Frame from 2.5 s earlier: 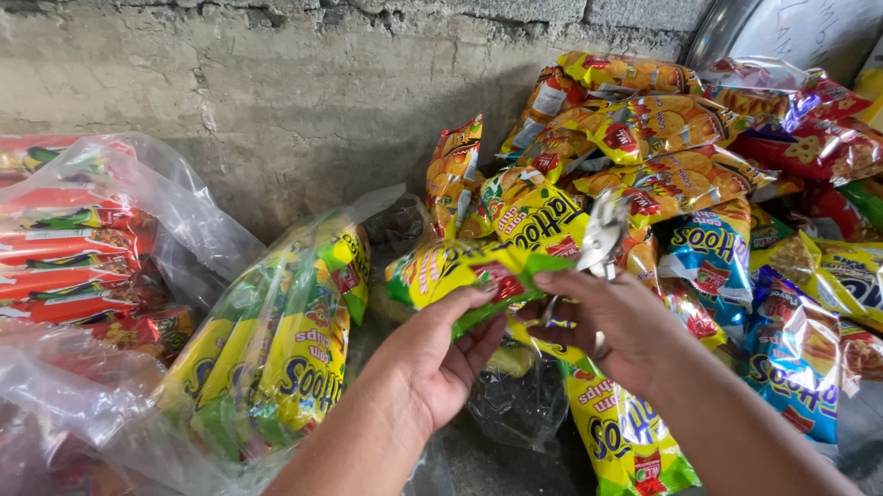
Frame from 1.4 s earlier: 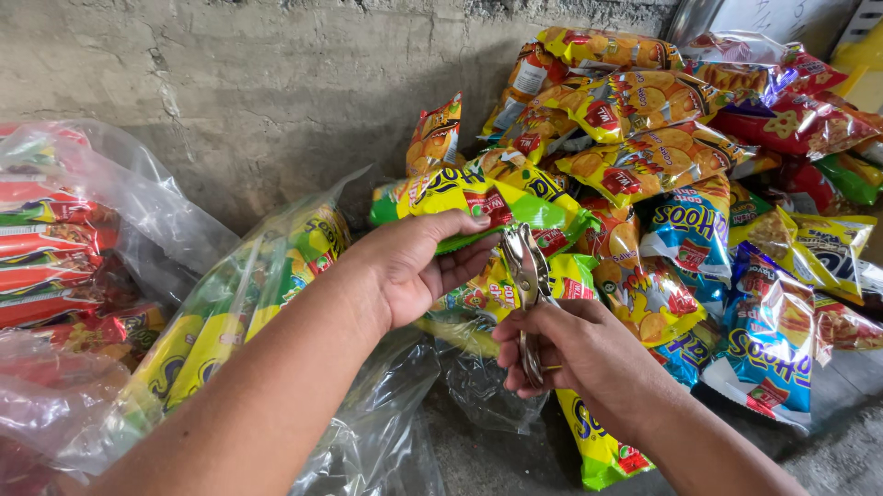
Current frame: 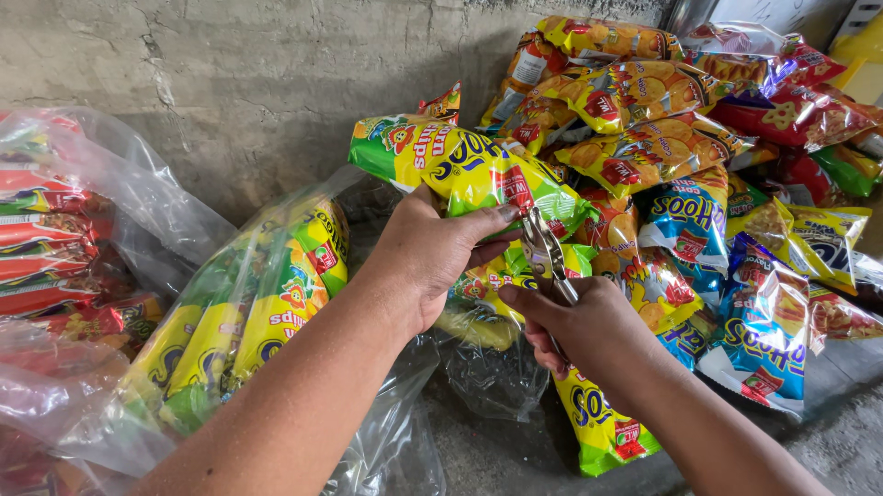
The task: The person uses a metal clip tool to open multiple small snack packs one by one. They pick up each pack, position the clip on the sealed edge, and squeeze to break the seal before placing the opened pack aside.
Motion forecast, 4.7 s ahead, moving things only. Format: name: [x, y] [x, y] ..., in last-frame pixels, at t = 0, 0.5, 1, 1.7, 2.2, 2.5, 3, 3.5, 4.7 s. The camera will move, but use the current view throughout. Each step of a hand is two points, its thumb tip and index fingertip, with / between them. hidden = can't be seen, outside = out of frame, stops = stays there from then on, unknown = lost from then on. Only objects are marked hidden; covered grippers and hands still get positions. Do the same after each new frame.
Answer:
metal hole punch pliers: [550, 273] [537, 279] [559, 277] [560, 301] [565, 296] [565, 297] [562, 296] [557, 298] [567, 299]
yellow-green Tattoos corn chips pack: [462, 168] [455, 180] [527, 136] [533, 191] stops
left hand: [509, 211]/[509, 189] [504, 226]/[502, 204] [529, 211]/[531, 195] [532, 248]/[537, 253] [540, 245]/[543, 246] [541, 245]/[543, 245] [539, 243]/[542, 246] [614, 328]/[583, 356] [539, 234]/[537, 233]
right hand: [506, 292]/[539, 329] [503, 304]/[527, 346] [559, 288]/[531, 297] [535, 322]/[538, 345] [533, 318]/[543, 347] [531, 319]/[545, 353] [529, 317]/[543, 347] [531, 350]/[514, 340] [539, 321]/[535, 342]

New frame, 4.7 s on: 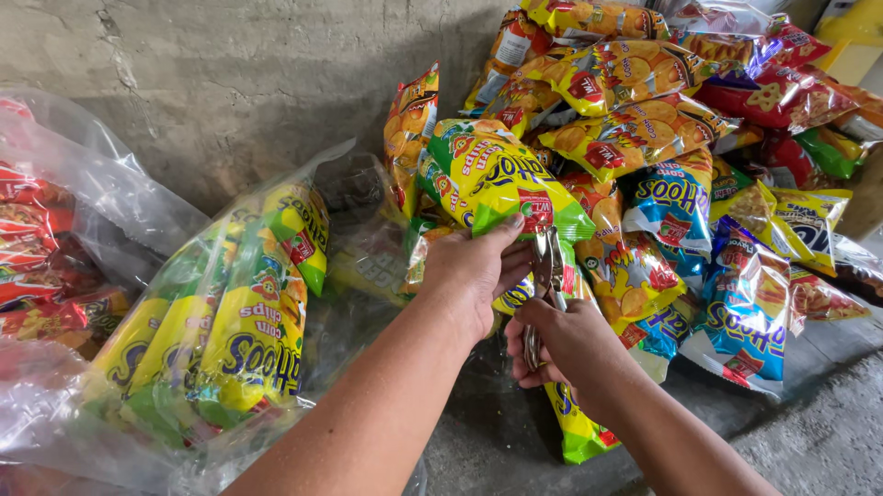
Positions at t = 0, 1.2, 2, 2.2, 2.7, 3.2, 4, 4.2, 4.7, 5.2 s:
metal hole punch pliers: [546, 289] [546, 303] [544, 290] [515, 286] [497, 290] [540, 231] [604, 185] [615, 178] [590, 204] [513, 270]
yellow-green Tattoos corn chips pack: [504, 179] [498, 178] [483, 136] stops
yellow-green Tattoos corn chips pack: [298, 231] [298, 231] [298, 231] [298, 231] [297, 225] [398, 191] [450, 205] [456, 181] [448, 226] [408, 140]
left hand: [517, 222]/[515, 221] [508, 223]/[505, 220] [462, 204]/[458, 224] [377, 242]/[353, 223] [334, 227]/[314, 198] [434, 201]/[425, 190] [445, 265]/[429, 279] [439, 267]/[431, 283] [459, 288]/[438, 230] [441, 205]/[446, 159]
right hand: [518, 313]/[515, 334] [528, 323]/[515, 348] [521, 312]/[510, 333] [495, 310]/[482, 337] [475, 318]/[466, 346] [498, 211]/[475, 244] [526, 220]/[539, 202] [530, 213]/[542, 197] [525, 231]/[523, 227] [500, 300]/[489, 306]

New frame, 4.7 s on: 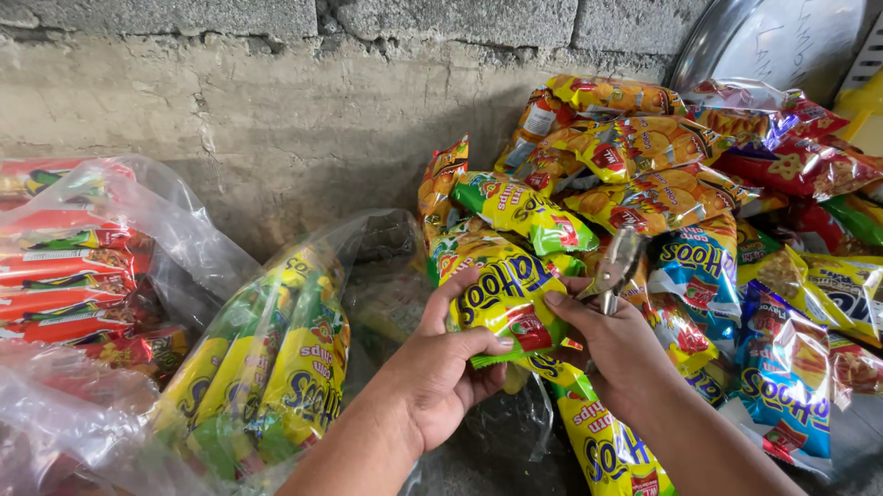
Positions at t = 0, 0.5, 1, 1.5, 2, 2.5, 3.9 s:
metal hole punch pliers: [617, 271] [546, 328] [534, 326] [545, 315] [547, 316] [538, 332] [550, 322]
yellow-green Tattoos corn chips pack: [499, 289] [472, 224] [478, 227] [489, 213] [485, 203] [485, 217] [490, 219]
left hand: [497, 342]/[478, 289] [483, 268]/[488, 228] [492, 266]/[498, 230] [499, 264]/[515, 225] [508, 267]/[521, 227] [508, 275]/[522, 236] [505, 281]/[525, 235]
right hand: [557, 294]/[555, 289] [534, 356]/[523, 362] [521, 345]/[521, 376] [531, 335]/[528, 370] [517, 330]/[541, 385] [512, 338]/[512, 373] [527, 345]/[541, 388]

